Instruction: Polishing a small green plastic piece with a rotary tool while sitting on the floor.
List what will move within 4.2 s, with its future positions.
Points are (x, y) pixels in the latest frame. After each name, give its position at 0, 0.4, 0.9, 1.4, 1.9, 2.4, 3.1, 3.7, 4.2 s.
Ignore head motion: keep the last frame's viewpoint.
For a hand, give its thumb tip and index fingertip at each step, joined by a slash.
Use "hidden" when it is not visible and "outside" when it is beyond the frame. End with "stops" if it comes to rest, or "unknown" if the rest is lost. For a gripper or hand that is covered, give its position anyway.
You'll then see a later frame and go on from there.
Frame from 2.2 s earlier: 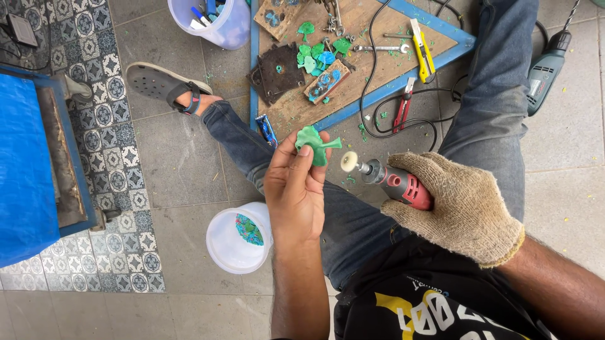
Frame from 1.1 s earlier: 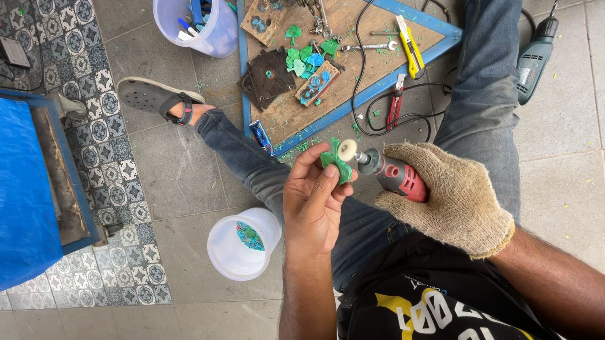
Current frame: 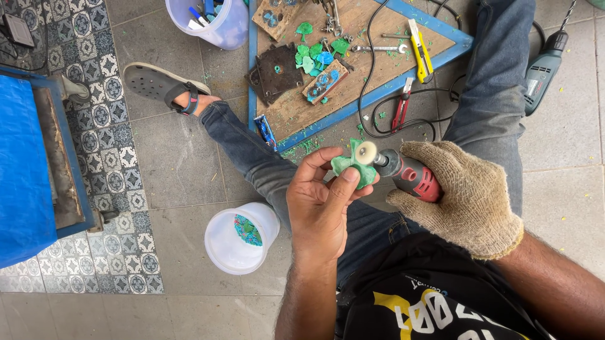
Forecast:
green tree-shaped plastic piece: (354, 166) (354, 167) (353, 167) (354, 167) (353, 166) (353, 167) (353, 172) (348, 171) (340, 172)
red and grey rotary tool: (411, 176) (422, 165) (412, 175) (411, 177) (412, 177) (418, 174) (423, 171) (414, 179) (422, 179)
left hand: (352, 173)/(342, 152) (351, 175)/(340, 153) (350, 173)/(341, 152) (352, 173)/(342, 152) (351, 173)/(341, 152) (351, 174)/(341, 152) (348, 177)/(347, 153) (342, 177)/(344, 151) (331, 174)/(330, 142)
right hand: (392, 200)/(408, 147) (397, 193)/(416, 140) (392, 198)/(410, 145) (393, 198)/(410, 146) (394, 200)/(410, 146) (397, 198)/(413, 145) (398, 194)/(419, 138) (396, 200)/(413, 146) (398, 206)/(415, 151)

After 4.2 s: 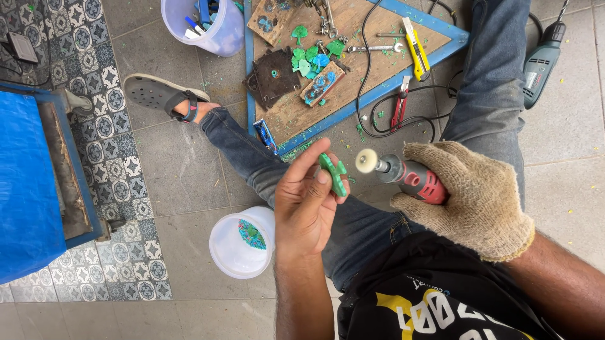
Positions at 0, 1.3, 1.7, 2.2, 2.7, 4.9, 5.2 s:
green tree-shaped plastic piece: (334, 175) (320, 167) (320, 168) (329, 169) (329, 168) hidden (387, 146)
red and grey rotary tool: (416, 179) (403, 185) (417, 177) (411, 178) (416, 182) (450, 224) (492, 221)
left hand: (325, 177)/(323, 145) (317, 176)/(297, 157) (315, 175)/(303, 162) (325, 175)/(318, 165) (327, 176)/(318, 176) (413, 200)/(412, 180) (367, 150)/(355, 122)
right hand: (394, 207)/(408, 151) (385, 209)/(396, 154) (395, 202)/(409, 148) (392, 201)/(405, 147) (393, 203)/(410, 149) (441, 256)/(447, 203) (458, 257)/(454, 202)

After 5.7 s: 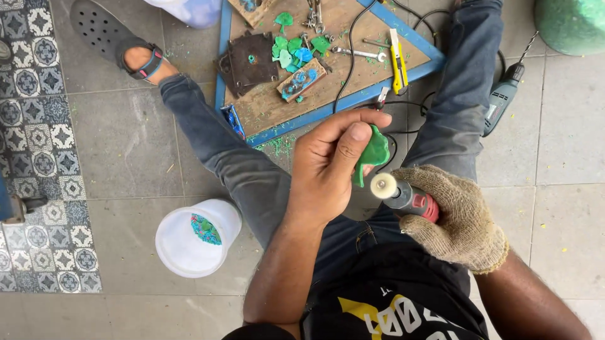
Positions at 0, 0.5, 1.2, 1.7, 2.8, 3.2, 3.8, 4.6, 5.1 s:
green tree-shaped plastic piece: (372, 151) (371, 161) (377, 169) (370, 168) (360, 142) (357, 142) (350, 137) (335, 145) (336, 145)
red and grey rotary tool: (414, 201) (409, 203) (413, 201) (411, 208) (410, 198) (408, 201) (401, 198) (409, 190) (414, 185)
left hand: (361, 127)/(378, 121) (366, 135)/(383, 131) (378, 143)/(392, 145) (374, 145)/(391, 141) (358, 140)/(348, 118) (356, 141)/(345, 118) (350, 141)/(337, 121) (331, 151)/(310, 139) (329, 152)/(307, 140)
right hand: (399, 225)/(401, 174) (392, 222)/(396, 173) (402, 224)/(404, 172) (399, 231)/(401, 174) (391, 225)/(398, 172) (388, 228)/(395, 175) (387, 220)/(398, 167) (389, 211)/(404, 161) (393, 208)/(408, 158)

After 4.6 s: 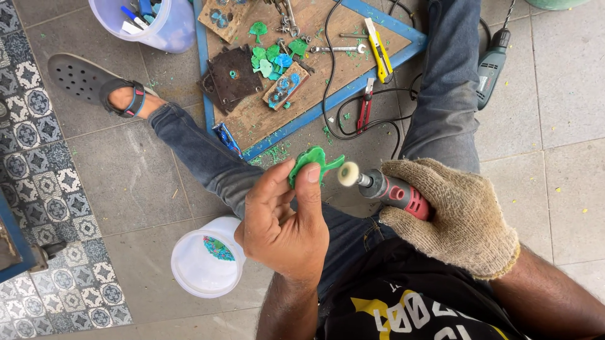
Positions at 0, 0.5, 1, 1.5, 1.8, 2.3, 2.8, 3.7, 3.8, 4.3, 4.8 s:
red and grey rotary tool: (397, 193) (401, 186) (395, 192) (396, 194) (399, 190) (398, 189) (399, 190) (388, 193) (386, 193) stops
left hand: (311, 168)/(287, 160) (308, 170)/(285, 162) (305, 169)/(282, 161) (300, 166)/(280, 155) (298, 163)/(281, 153) (298, 164)/(278, 153) (304, 166)/(284, 155) (302, 170)/(283, 160) (302, 170)/(283, 160) (301, 170)/(283, 160) (296, 168)/(280, 160)
right hand: (380, 216)/(387, 164) (384, 212)/(391, 160) (382, 216)/(389, 161) (380, 217)/(388, 161) (382, 212)/(389, 160) (380, 218)/(386, 163) (383, 216)/(386, 164) (376, 218)/(377, 166) (374, 221)/(376, 167) (372, 221)/(376, 169) (369, 224)/(371, 170)

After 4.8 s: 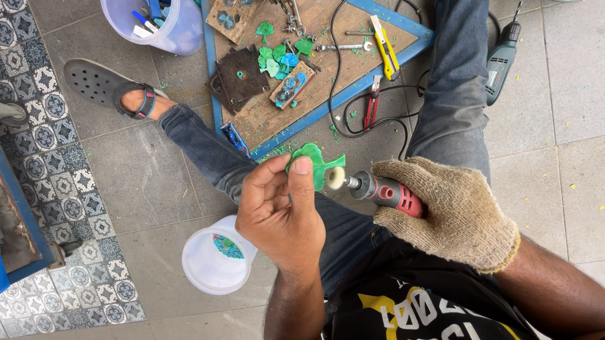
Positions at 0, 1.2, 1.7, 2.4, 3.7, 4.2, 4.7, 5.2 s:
green tree-shaped plastic piece: (311, 163) (327, 169) (347, 173) (345, 169) (339, 176) (344, 175) stops
red and grey rotary tool: (389, 193) (405, 188) (411, 180) (419, 180) (420, 185) (420, 181) (426, 177) (421, 180)
left hand: (303, 165)/(287, 157) (315, 169)/(305, 155) (335, 173)/(326, 161) (338, 172)/(328, 160) (350, 171)/(337, 164) (360, 179)/(347, 167) stops
right hand: (376, 221)/(378, 168) (392, 215)/(394, 163) (395, 208)/(401, 156) (403, 208)/(409, 155) (398, 212)/(405, 157) (395, 207)/(408, 149) (400, 200)/(417, 144) (394, 204)/(409, 147)

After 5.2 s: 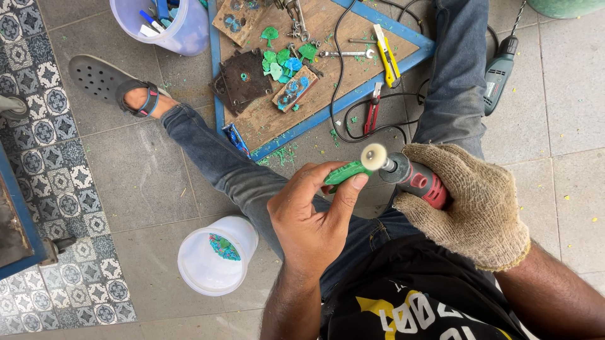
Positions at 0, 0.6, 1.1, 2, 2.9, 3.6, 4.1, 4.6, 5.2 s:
green tree-shaped plastic piece: (346, 172) (343, 173) (336, 168) (339, 167) (328, 170) (336, 174) (336, 171) (334, 163) (335, 162)
red and grey rotary tool: (420, 180) (418, 184) (402, 221) (393, 221) (401, 218) (401, 199) (404, 195) stops
left hand: (362, 177)/(348, 165) (360, 173)/(350, 159) (326, 161)/(328, 165) (341, 167)/(341, 173) (323, 164)/(326, 169) (333, 173)/(330, 178) (339, 170)/(333, 173) (343, 175)/(336, 169) (346, 180)/(341, 177)
right hand: (394, 204)/(409, 148) (395, 210)/(409, 153) (400, 232)/(386, 196) (394, 222)/(376, 191) (395, 224)/(380, 188) (389, 225)/(396, 175) (396, 222)/(403, 170) stops

